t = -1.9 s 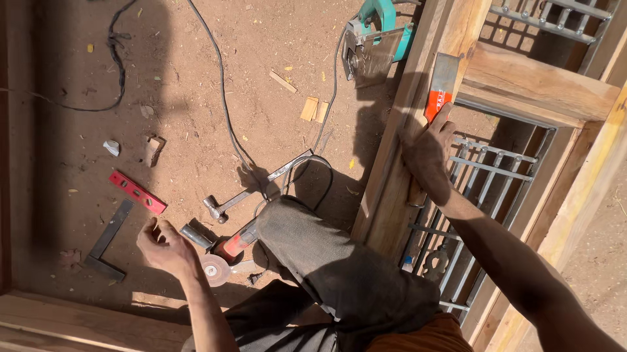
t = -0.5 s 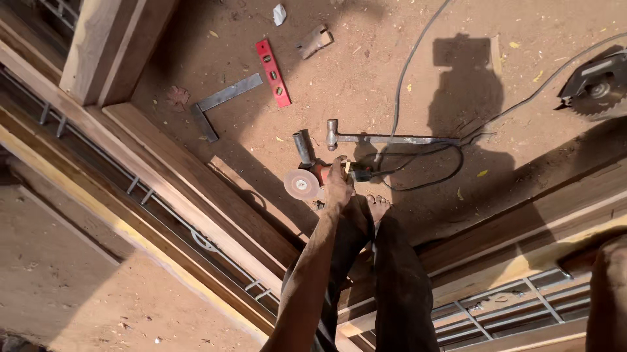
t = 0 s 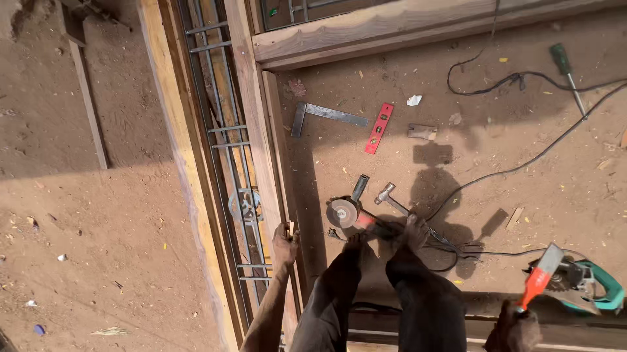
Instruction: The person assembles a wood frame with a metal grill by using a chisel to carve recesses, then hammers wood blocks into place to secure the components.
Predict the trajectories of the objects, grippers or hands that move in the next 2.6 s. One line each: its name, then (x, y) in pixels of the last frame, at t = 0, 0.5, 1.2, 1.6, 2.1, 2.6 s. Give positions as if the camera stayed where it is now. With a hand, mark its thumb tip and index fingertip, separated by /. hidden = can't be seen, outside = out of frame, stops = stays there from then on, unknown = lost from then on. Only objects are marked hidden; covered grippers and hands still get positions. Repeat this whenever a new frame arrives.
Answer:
wide orange chisel with wooden handle: (535, 286) (435, 16) outside outside outside outside
wide flat wood block: (291, 229) (267, 170) (231, 114) (228, 108) (228, 112) (258, 60)
left hand: (297, 229)/(285, 223) (276, 173)/(268, 176) (240, 115)/(238, 122) (240, 112)/(233, 116) (237, 115)/(232, 117) (264, 57)/(259, 75)
right hand: (487, 301)/(507, 306) (453, 42)/(471, 35) outside outside outside outside

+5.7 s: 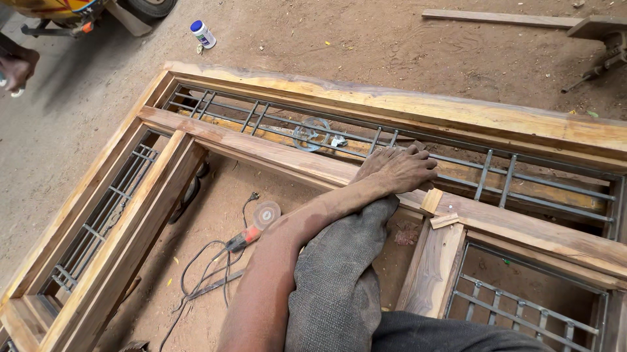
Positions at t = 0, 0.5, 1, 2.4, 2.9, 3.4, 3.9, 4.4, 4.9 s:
wide orange chisel with wooden handle: hidden hidden hidden hidden outside (588, 198) (408, 136) (434, 158) (436, 153)
left hand: (429, 186)/(428, 178) (419, 187)/(423, 174) (425, 187)/(420, 188) (422, 187)/(425, 188) (419, 161)/(423, 143) (484, 237)/(533, 201) (361, 96)/(380, 102) (427, 131)/(426, 128) (433, 131)/(429, 124)

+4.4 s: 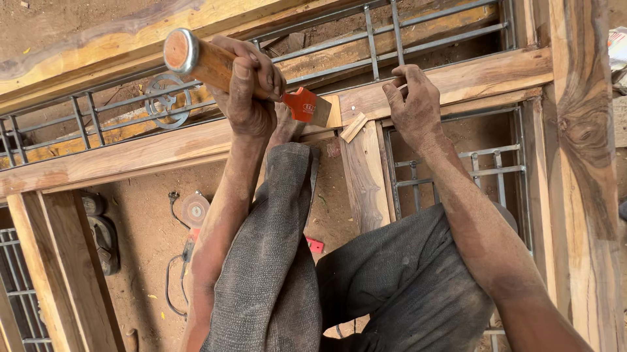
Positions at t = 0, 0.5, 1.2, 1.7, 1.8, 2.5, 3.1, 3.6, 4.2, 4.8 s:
wide orange chisel with wooden handle: (282, 97) (277, 94) (308, 69) (323, 67) (298, 67) (278, 92) (282, 97) (273, 98) (289, 70) (288, 90)
wide flat wood block: (332, 110) (332, 110) (332, 110) (332, 110) (332, 110) (332, 110) (351, 104) (389, 90) (399, 92) (399, 92)
left hand: (245, 66)/(247, 57) (248, 66)/(241, 53) (351, 76)/(332, 75) (367, 66)/(346, 67) (347, 61)/(329, 58) (300, 77)/(285, 77) (280, 77)/(269, 72) (275, 76)/(261, 77) (320, 35)/(304, 39) (311, 70)/(299, 70)
right hand: (384, 84)/(394, 72) (389, 85)/(396, 75) (390, 75)/(395, 67) (310, 31)/(324, 25) (246, 67)/(265, 57) (364, 34)/(351, 39) (356, 104)/(358, 90) (392, 92)/(399, 79) (393, 44)/(393, 28) (209, 110)/(223, 84)

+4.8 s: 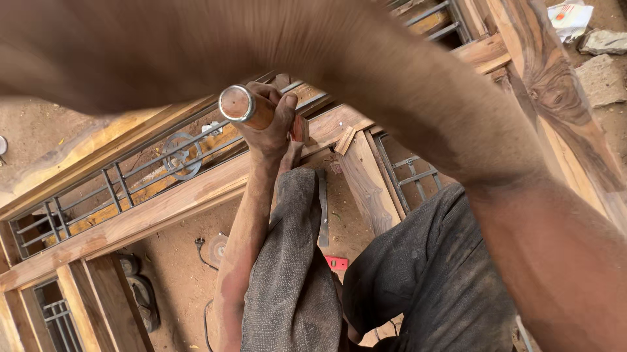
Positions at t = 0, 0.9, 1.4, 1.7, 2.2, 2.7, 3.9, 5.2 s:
wide orange chisel with wooden handle: (274, 119) (259, 130) (255, 123) (263, 116) (214, 174) (173, 223) hidden (287, 240)
slender wooden peg: hidden (336, 142) (336, 142) (336, 142) hidden hidden (372, 138) (388, 100)
left hand: (290, 100)/(280, 102) (266, 107)/(255, 112) (264, 99)/(253, 103) (274, 87)/(266, 87) (277, 103)/(264, 101) (169, 194)/(155, 205) (249, 214)/(247, 213) (256, 226)/(249, 220)
right hand: (212, 145)/(221, 124) (352, 77)/(342, 73) (354, 69)/(342, 60) (165, 75)/(160, 50) (173, 119)/(179, 112) (387, 161)/(388, 159) (378, 118)/(373, 122) (404, 82)/(403, 85)

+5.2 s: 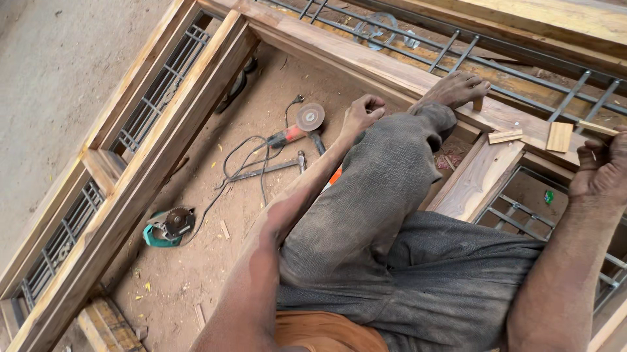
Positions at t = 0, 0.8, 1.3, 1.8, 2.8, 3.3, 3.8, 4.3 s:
ball-peen hammer with metal handle: (269, 169) (269, 169) (269, 169) (269, 169) (258, 104) (406, 64) (600, 182) (522, 242)
slender wooden peg: (598, 128) (498, 129) (524, 116) (550, 102) (527, 123) hidden hidden hidden
left hand: (383, 110)/(381, 103) (322, 174)/(318, 171) (308, 172)/(297, 173) (312, 168)/(299, 172) (213, 85)/(231, 89) outside/(406, 40) outside (520, 247)/(524, 245)
right hand: (617, 138)/(613, 139) (522, 143)/(517, 143) unknown

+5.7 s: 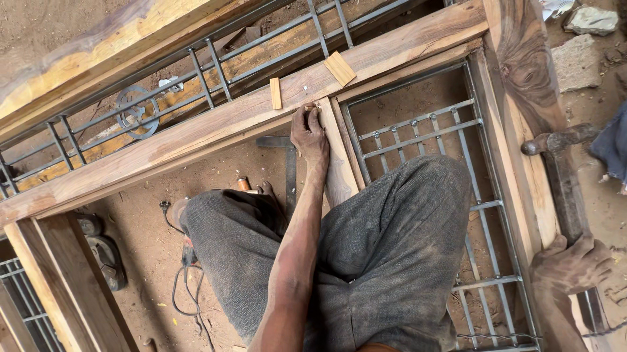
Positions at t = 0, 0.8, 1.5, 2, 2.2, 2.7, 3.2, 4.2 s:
ball-peen hammer with metal handle: (568, 200) (566, 194) (565, 199) (433, 149) (358, 145) (353, 164) (368, 155) (379, 170)
slender wooden peg: (310, 107) (308, 87) (322, 98) (322, 95) (325, 99) stops
left hand: (312, 109)/(307, 103) (311, 92)/(305, 83) (320, 103)/(317, 98) (321, 102)/(317, 98) (321, 103)/(319, 99) (321, 105)/(319, 102) (326, 106)/(324, 104) (278, 100)/(273, 91)
right hand: (561, 235)/(584, 235) (557, 225)/(572, 237) (572, 233)/(575, 246) (401, 191)/(408, 185) (351, 186)/(357, 192) (355, 198)/(366, 196) (371, 191)/(384, 192) (365, 202)/(365, 213)

